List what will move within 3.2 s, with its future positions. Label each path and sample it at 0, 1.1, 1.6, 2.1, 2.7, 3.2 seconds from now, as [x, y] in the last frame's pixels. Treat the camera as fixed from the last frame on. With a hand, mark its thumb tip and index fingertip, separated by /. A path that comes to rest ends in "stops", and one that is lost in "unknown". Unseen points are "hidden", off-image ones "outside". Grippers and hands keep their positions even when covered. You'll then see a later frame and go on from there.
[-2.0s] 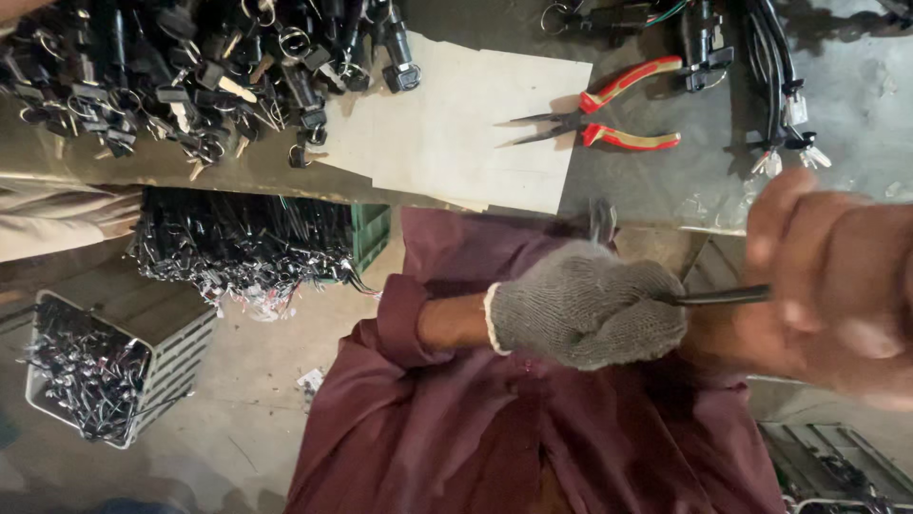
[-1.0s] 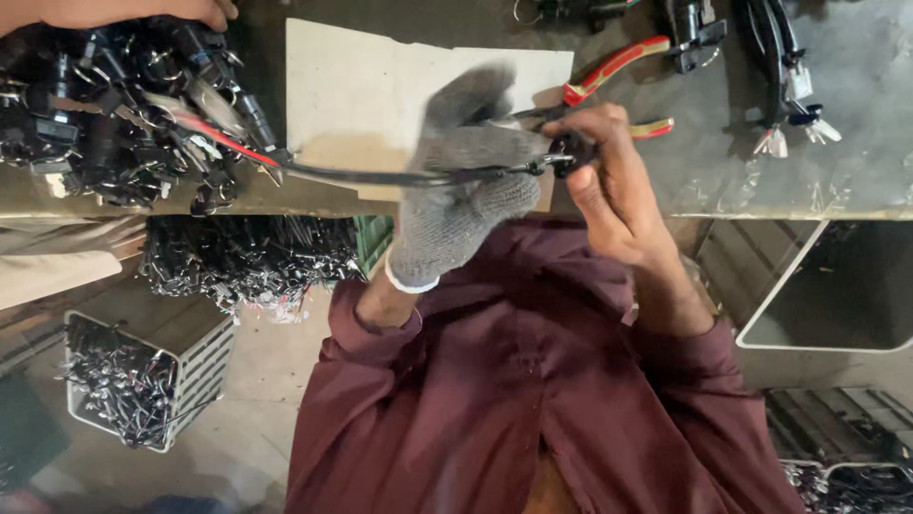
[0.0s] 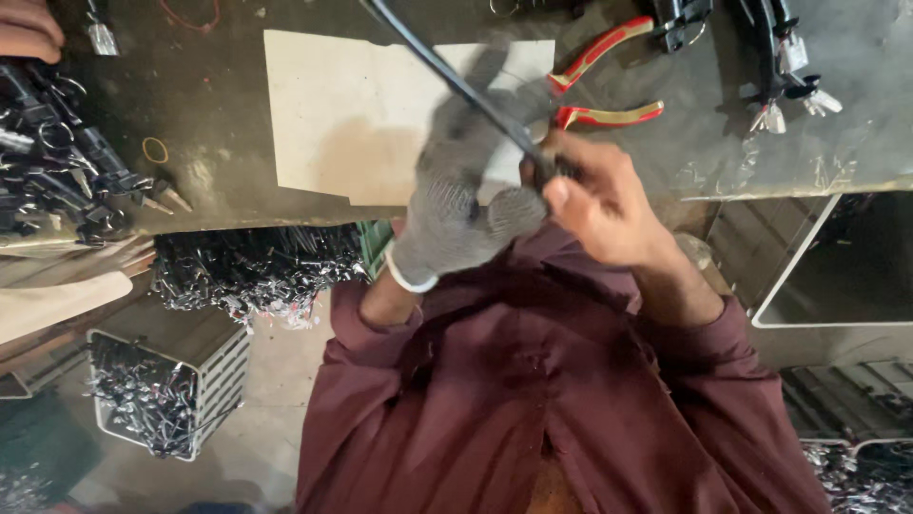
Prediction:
red and yellow long-nose pliers: [571, 100] [564, 102] [694, 98] [544, 173] [547, 194] [553, 201]
black ignition switch with cable: [542, 166] [501, 152] [515, 182] [488, 195] [496, 211] [498, 212]
left hand: [547, 196]/[539, 125] [492, 171]/[508, 135] [493, 198]/[532, 158] [491, 227]/[482, 147] [518, 219]/[483, 147] [519, 219]/[487, 161]
right hand: [546, 184]/[532, 184] [552, 147]/[576, 73] [578, 167]/[602, 132] [513, 159]/[569, 146] [538, 199]/[558, 163] [553, 205]/[569, 183]

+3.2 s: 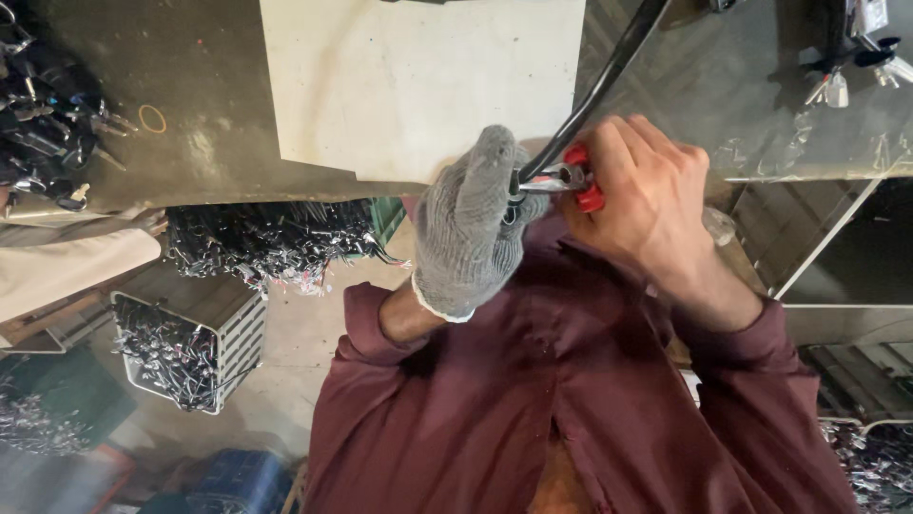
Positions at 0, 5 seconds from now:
red and yellow long-nose pliers: [573, 177] [578, 81]

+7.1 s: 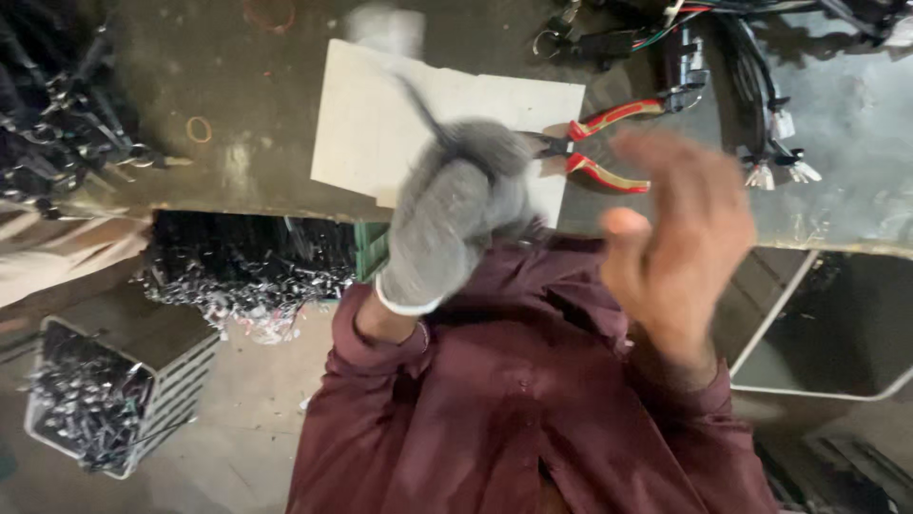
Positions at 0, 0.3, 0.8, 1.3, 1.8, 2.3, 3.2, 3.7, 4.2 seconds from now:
red and yellow long-nose pliers: [576, 147] [576, 147] [576, 147] [576, 147] [576, 147] [576, 147] [576, 147] [576, 147] [594, 208]
black ignition switch with cable: [464, 154] [648, 334] [510, 187] [522, 186] [536, 194] [535, 194] [534, 234] [514, 156] [541, 201]
left hand: [570, 251]/[589, 234] [644, 351]/[665, 338] [495, 198]/[517, 165] [519, 219]/[501, 195] [532, 225]/[515, 199] [534, 227]/[519, 192] [530, 275]/[537, 242] [497, 190]/[513, 164] [522, 220]/[545, 211]
right hand: [553, 221]/[602, 220] [763, 392]/[778, 330] [530, 235]/[520, 177] [545, 224]/[537, 182] [537, 224]/[544, 190] [548, 225]/[543, 183] [539, 267]/[507, 249] [536, 210]/[600, 131] [560, 212]/[570, 188]

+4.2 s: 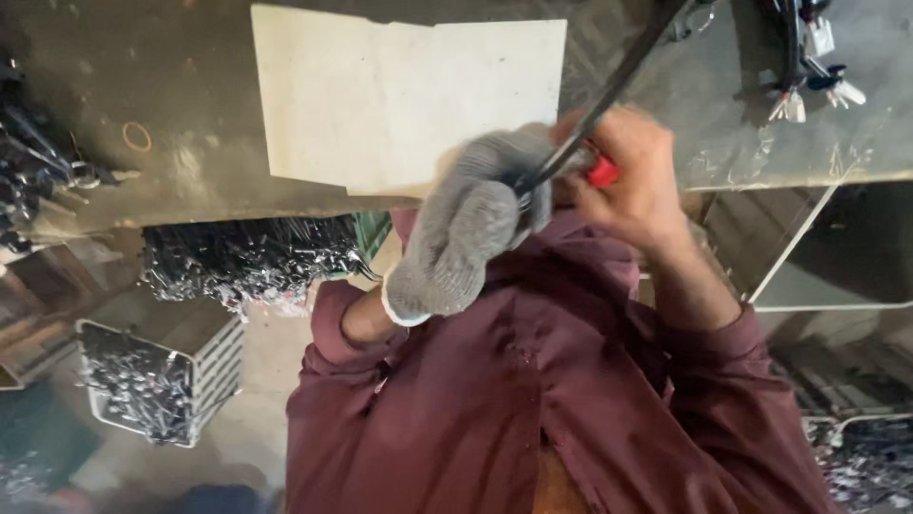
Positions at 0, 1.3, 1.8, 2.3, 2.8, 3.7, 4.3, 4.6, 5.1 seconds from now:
red and yellow long-nose pliers: [592, 163] [558, 179] [562, 178] [591, 100] stops
black ignition switch with cable: [519, 188] [524, 168] [534, 214] [83, 100] stops
black ignition switch with cable: hidden hidden hidden hidden hidden [491, 189] [590, 237] [508, 150] [542, 156]
left hand: [510, 189]/[536, 174] [506, 180]/[503, 132] [546, 247]/[543, 148] [241, 107]/[131, 56] [521, 101]/[460, 37] [465, 215]/[503, 160] [596, 263]/[600, 236] [483, 139]/[506, 96] [526, 181]/[490, 129]
right hand: [555, 168]/[564, 138] [554, 184]/[568, 161] [513, 167]/[559, 148] [582, 85]/[619, 6] unknown

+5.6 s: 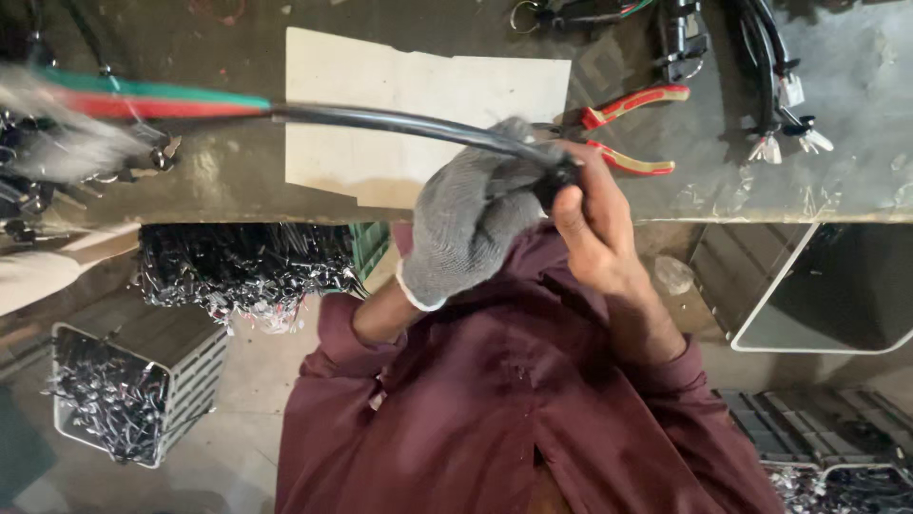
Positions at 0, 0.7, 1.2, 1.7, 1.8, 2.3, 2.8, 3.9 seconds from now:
red and yellow long-nose pliers: [592, 131] [592, 131] [592, 131] [665, 149] [572, 193] [558, 196] [558, 212] [551, 218]
black ignition switch with cable: [553, 171] [524, 253] [489, 148] [529, 198] [521, 214] [515, 233] [506, 222] [519, 210]
left hand: [542, 200]/[532, 160] [520, 270]/[532, 238] [480, 176]/[485, 133] [511, 221]/[526, 192] [499, 209]/[521, 181] [522, 264]/[502, 167] [544, 245]/[494, 163] [515, 225]/[501, 171]
right hand: [554, 192]/[539, 163] [538, 253]/[500, 228] [517, 206]/[562, 123] [561, 189]/[578, 158] [543, 199]/[552, 177] [512, 194]/[555, 174] [553, 212]/[560, 185] [544, 220]/[549, 193]

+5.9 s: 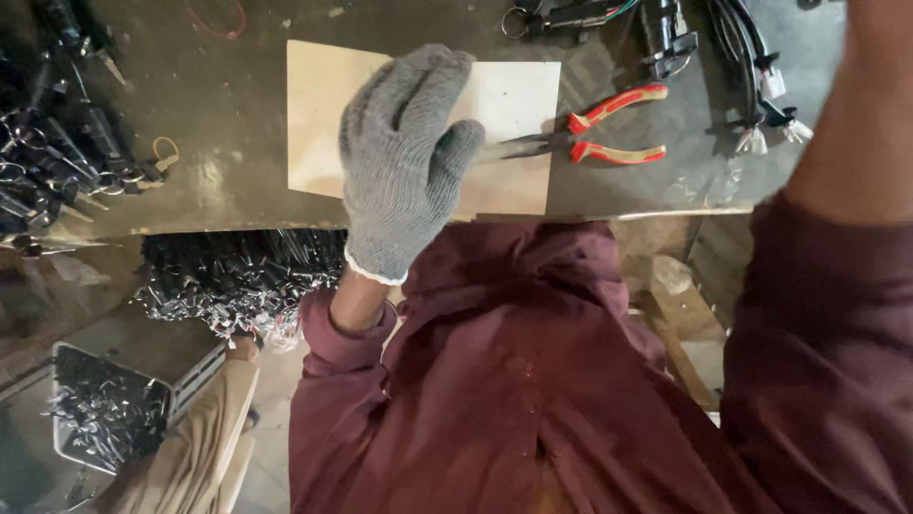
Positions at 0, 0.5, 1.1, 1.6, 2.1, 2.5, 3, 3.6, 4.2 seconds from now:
black ignition switch with cable: hidden [643, 98] [604, 223] [684, 316] [526, 159] [550, 177] [541, 184] [552, 203] [519, 166]
left hand: [479, 131]/[455, 59] [539, 249]/[547, 231] [404, 211]/[452, 195] [659, 332]/[681, 306] [521, 186]/[521, 148] [518, 208]/[510, 178] [539, 199]/[511, 160] [543, 223]/[550, 186] [528, 204]/[536, 196]

